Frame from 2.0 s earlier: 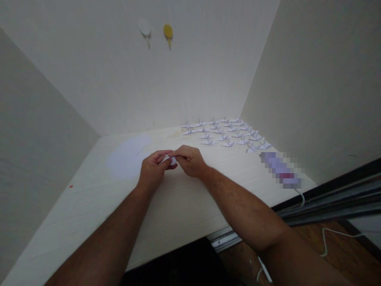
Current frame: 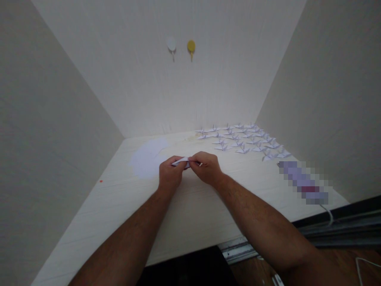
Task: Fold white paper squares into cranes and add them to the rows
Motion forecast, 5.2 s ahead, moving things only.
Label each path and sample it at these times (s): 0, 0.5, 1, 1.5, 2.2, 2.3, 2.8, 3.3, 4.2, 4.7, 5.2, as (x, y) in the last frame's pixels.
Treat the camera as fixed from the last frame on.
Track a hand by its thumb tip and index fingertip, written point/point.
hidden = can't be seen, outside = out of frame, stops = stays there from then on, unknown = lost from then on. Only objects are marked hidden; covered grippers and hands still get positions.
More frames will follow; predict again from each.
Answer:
left hand: (187, 160)/(187, 160) (189, 160)/(188, 158) (189, 160)/(188, 153) (187, 158)/(185, 151) (187, 158)/(184, 155) (187, 158)/(184, 155) (187, 159)/(184, 155) (188, 159)/(185, 156) (188, 159)/(185, 157) (188, 158)/(184, 156) (190, 160)/(188, 164)
right hand: (191, 161)/(189, 164) (192, 160)/(189, 161) (194, 158)/(189, 159) (191, 160)/(190, 155) (192, 158)/(192, 157) (192, 158)/(192, 157) (193, 157)/(192, 156) (190, 157)/(193, 158) (194, 156)/(195, 159) (190, 155)/(194, 150) (192, 158)/(194, 161)

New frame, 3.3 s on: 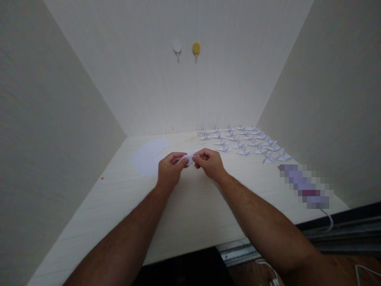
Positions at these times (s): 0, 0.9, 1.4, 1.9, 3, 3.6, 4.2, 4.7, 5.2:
left hand: (190, 158)/(187, 155) (190, 159)/(186, 157) (190, 158)/(186, 156) (192, 160)/(189, 164) (193, 162)/(191, 163) (191, 162)/(188, 161) (193, 163)/(192, 167) (190, 162)/(191, 166) (188, 161)/(187, 164)
right hand: (192, 157)/(194, 158) (196, 156)/(197, 159) (192, 155)/(196, 150) (193, 158)/(196, 161) (192, 161)/(195, 161) (192, 161)/(195, 162) (192, 162)/(194, 163) (194, 162)/(194, 164) (193, 163)/(189, 165)

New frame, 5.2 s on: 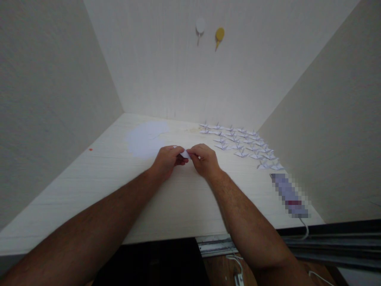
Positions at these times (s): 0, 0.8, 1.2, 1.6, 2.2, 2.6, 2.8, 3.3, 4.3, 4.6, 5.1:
left hand: (186, 150)/(184, 153) (189, 149)/(186, 151) (188, 149)/(186, 152) (188, 148)/(186, 151) (188, 147)/(185, 154) (190, 151)/(185, 154) (190, 151)/(185, 153) (188, 149)/(185, 155) (185, 154)/(190, 143) (188, 151)/(186, 148) (191, 155)/(187, 154)
right hand: (190, 153)/(186, 155) (189, 150)/(191, 151) (189, 151)/(191, 153) (188, 152)/(191, 153) (188, 152)/(192, 155) (187, 153)/(192, 157) (187, 154)/(191, 157) (188, 155)/(193, 159) (192, 148)/(193, 152) (188, 153)/(189, 155) (188, 154)/(191, 155)

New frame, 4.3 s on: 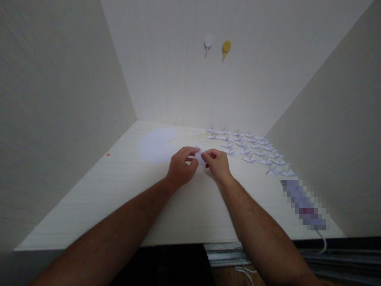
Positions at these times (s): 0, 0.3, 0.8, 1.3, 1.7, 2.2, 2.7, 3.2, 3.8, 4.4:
left hand: (195, 159)/(199, 149) (197, 156)/(195, 153) (200, 161)/(196, 159) (198, 161)/(195, 158) (199, 159)/(195, 158) (198, 157)/(195, 155) (198, 158)/(196, 156) (197, 162)/(196, 157) (195, 154)/(195, 149) (199, 160)/(196, 156)
right hand: (201, 153)/(202, 157) (197, 158)/(198, 161) (198, 159)/(200, 160) (200, 160)/(197, 162) (200, 160)/(198, 160) (199, 158)/(200, 159) (199, 159)/(200, 160) (198, 162)/(200, 163) (199, 155)/(206, 152) (199, 157)/(200, 156)

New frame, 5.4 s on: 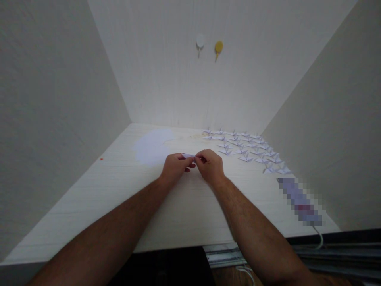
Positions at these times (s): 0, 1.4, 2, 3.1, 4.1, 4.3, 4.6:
left hand: (196, 158)/(194, 161) (193, 158)/(191, 161) (192, 156)/(190, 161) (196, 158)/(189, 147) (194, 159)/(193, 160) stops

